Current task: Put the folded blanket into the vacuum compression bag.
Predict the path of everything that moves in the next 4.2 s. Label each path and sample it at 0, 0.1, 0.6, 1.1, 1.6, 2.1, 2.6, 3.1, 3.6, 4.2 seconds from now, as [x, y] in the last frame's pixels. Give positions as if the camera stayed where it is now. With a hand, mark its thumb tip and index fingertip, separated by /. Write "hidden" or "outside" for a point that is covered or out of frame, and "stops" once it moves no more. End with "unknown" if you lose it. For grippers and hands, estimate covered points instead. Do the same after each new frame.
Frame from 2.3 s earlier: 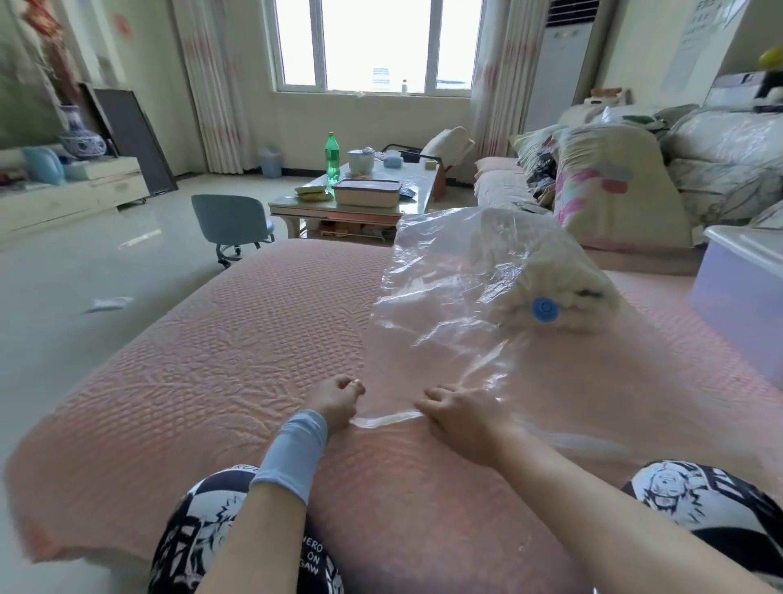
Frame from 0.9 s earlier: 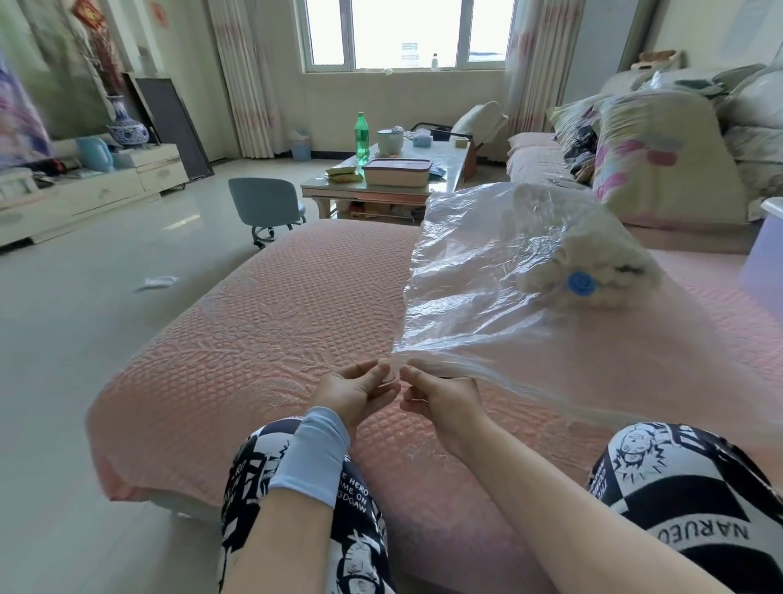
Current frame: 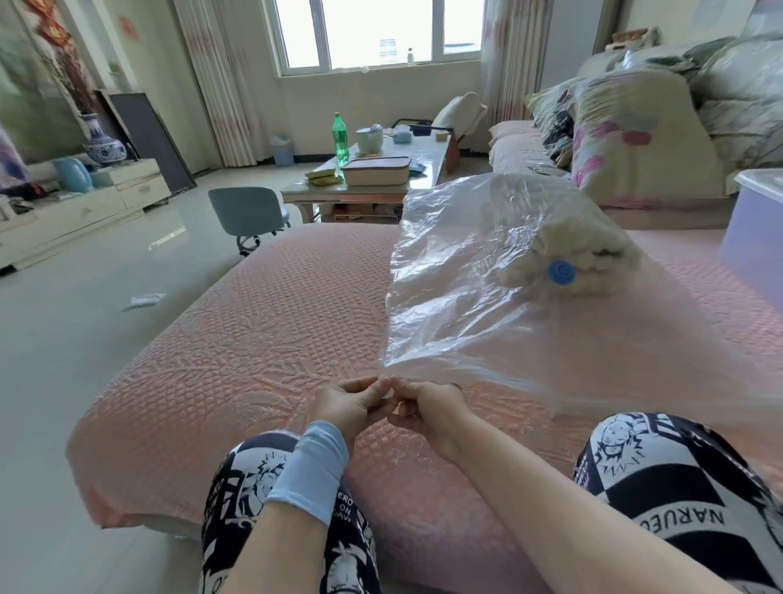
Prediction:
left hand: [392, 385]/[390, 385] [392, 385]/[394, 385] [396, 393]/[400, 392] [391, 392]/[394, 393] [398, 393]/[396, 395] [394, 389]/[394, 393] [390, 385]/[391, 387] [385, 387]/[388, 392] [416, 388]/[414, 392] [397, 379]/[396, 382]
right hand: [388, 386]/[384, 392] [389, 386]/[386, 391] [395, 390]/[390, 395] [389, 388]/[384, 400] [394, 389]/[393, 402] [392, 391]/[386, 400] [408, 385]/[408, 391] [424, 383]/[425, 391] [414, 387]/[412, 391] [475, 379]/[474, 378]

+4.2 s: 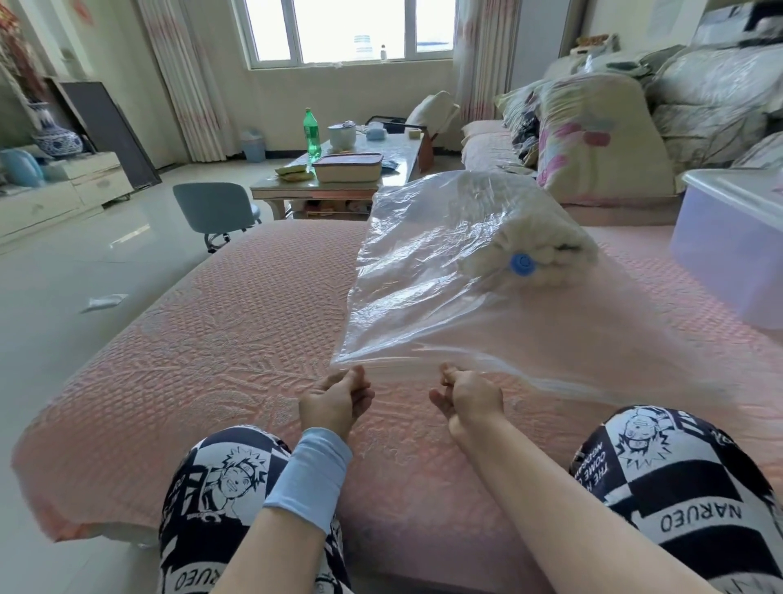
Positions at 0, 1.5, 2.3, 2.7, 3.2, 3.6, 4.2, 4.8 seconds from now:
left hand: [364, 371]/[363, 375] [457, 356]/[458, 369] [461, 344]/[465, 358] [492, 360]/[495, 365] [474, 359]/[476, 360] [538, 346]/[539, 369] [519, 373]/[519, 375] [582, 379]/[580, 386]
right hand: [441, 370]/[441, 369] [453, 361]/[460, 367] [517, 357]/[517, 358] [486, 363]/[488, 367] [535, 366]/[544, 357] [538, 363]/[543, 366] [573, 373]/[582, 373] [581, 382]/[580, 382]

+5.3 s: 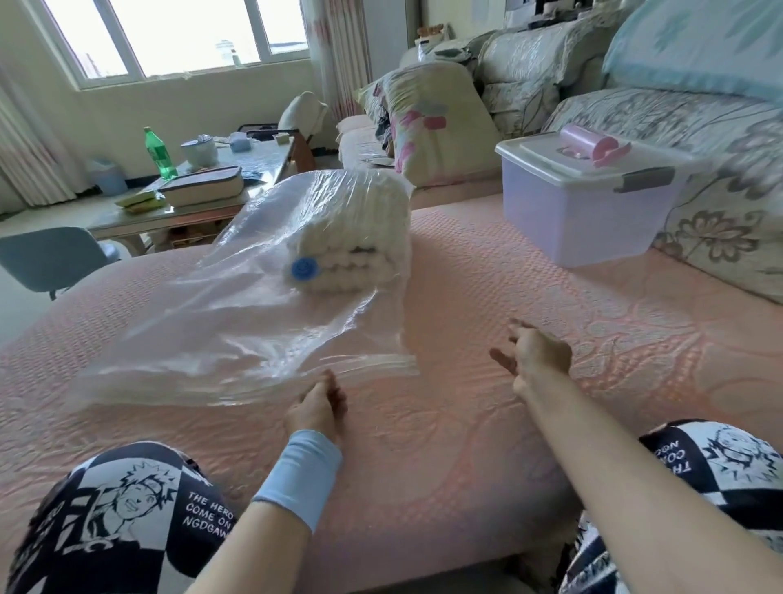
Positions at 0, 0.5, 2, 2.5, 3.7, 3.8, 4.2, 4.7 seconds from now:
clear plastic vacuum bag: [288, 291] [307, 296] [328, 294] [323, 301] [316, 302] [317, 303] [319, 307] [325, 310]
blue valve cap: [303, 268] [303, 268] [303, 268] [303, 268] [313, 252] [315, 251] [324, 260] [330, 263]
left hand: [335, 371]/[334, 380] [408, 380]/[420, 393] [486, 288]/[488, 269] [363, 306]/[341, 256] [355, 269]/[348, 254] [353, 269]/[347, 254] [351, 278]/[344, 255] [351, 277]/[343, 253]
right hand: [505, 329]/[506, 325] [462, 339]/[465, 343] [522, 280]/[518, 267] [431, 304]/[424, 281] [349, 274]/[348, 264] [351, 272]/[347, 263] [356, 278]/[348, 270] [353, 276]/[348, 263]

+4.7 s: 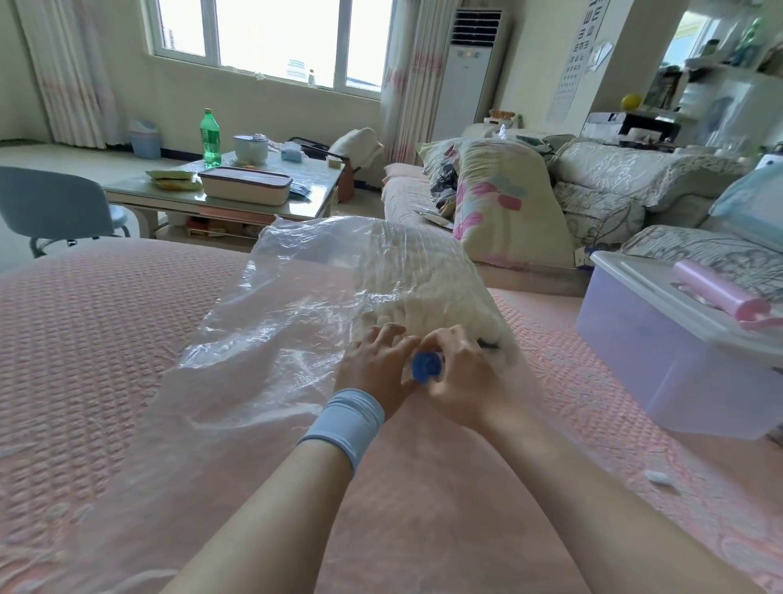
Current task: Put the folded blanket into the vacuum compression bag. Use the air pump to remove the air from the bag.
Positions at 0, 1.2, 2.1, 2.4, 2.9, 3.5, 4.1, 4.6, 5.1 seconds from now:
clear plastic vacuum bag: [357, 386] [351, 394] [332, 348] [332, 348] [332, 348] [332, 348] [332, 348] [332, 348] [343, 379]
blue valve cap: [427, 366] [474, 381] [610, 453] [629, 475] stops
pink hand air pump: [722, 290] [722, 290] [722, 290] [722, 290] [722, 290] [679, 285] [528, 355] [444, 335] [484, 313]
left hand: [422, 372]/[419, 336] [397, 414]/[383, 338] [599, 451]/[600, 421] [632, 485]/[619, 476] [741, 343]/[737, 327] [701, 312]/[709, 269] [528, 355]/[540, 323] [449, 377]/[439, 341] [385, 338]/[397, 336]
right hand: [425, 372]/[423, 352] [464, 391]/[462, 380] [610, 460]/[608, 442] [632, 478]/[626, 454] outside/[780, 323] [719, 298]/[710, 286] [586, 372]/[575, 336] [494, 368]/[488, 315] [458, 325]/[465, 321]

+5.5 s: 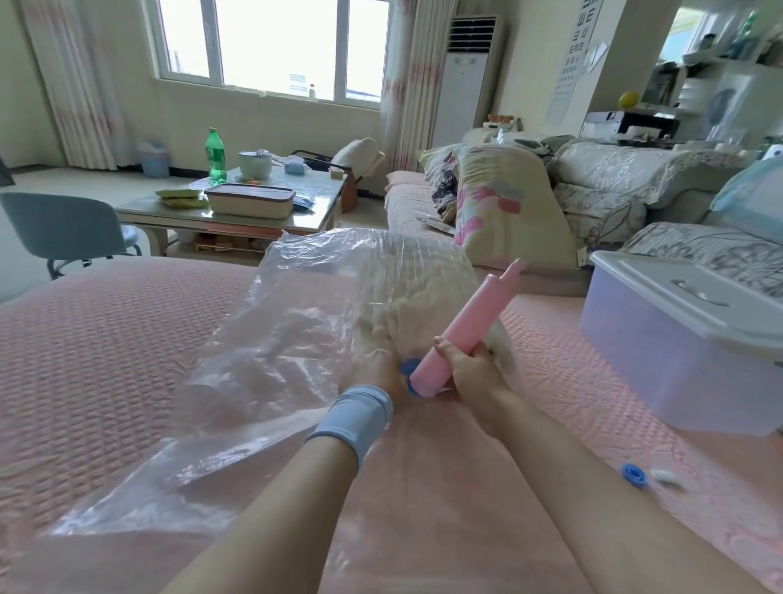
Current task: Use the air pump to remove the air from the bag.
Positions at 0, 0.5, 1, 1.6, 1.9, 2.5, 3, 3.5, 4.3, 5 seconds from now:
pink hand air pump: [465, 331] [497, 295] [493, 298] [492, 292] [473, 286] [493, 298] [484, 297] [487, 302] [492, 307] [487, 303]
left hand: [398, 375]/[394, 373] [412, 349]/[415, 341] [415, 348]/[414, 346] [418, 350]/[416, 357] [414, 347]/[416, 357] [417, 342]/[420, 350] [413, 345]/[416, 348] stops
right hand: [436, 337]/[443, 342] [457, 313]/[475, 298] [457, 332]/[457, 312] [450, 328]/[462, 305] [446, 325]/[454, 298] [431, 330]/[454, 318] [441, 311]/[452, 316] [446, 343]/[461, 312] [440, 320]/[465, 316] [434, 319]/[460, 310]

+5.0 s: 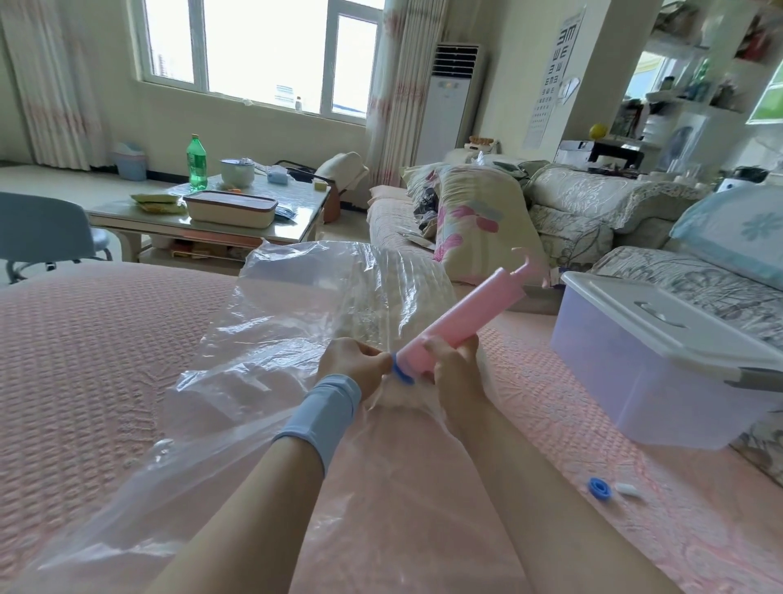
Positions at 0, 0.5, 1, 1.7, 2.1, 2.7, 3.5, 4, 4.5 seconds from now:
clear plastic vacuum bag: [336, 396] [337, 395] [338, 396] [332, 415] [342, 425] stops
pink hand air pump: [462, 320] [452, 314] [448, 314] [391, 363] [397, 359] [451, 365] [445, 361] [441, 357] [427, 357]
left hand: [389, 363]/[393, 367] [388, 365]/[393, 368] [390, 368]/[396, 369] [385, 437]/[346, 355] [418, 373]/[398, 337] [475, 384]/[453, 356] [463, 391]/[458, 351] [461, 382]/[454, 347] [450, 379]/[447, 353]
right hand: [411, 335]/[437, 326] [416, 342]/[439, 325] [410, 337]/[434, 324] [380, 389]/[396, 357] [429, 432]/[450, 372] [489, 371]/[481, 299] [497, 314]/[466, 282] [472, 328]/[447, 307] [451, 342]/[421, 319]

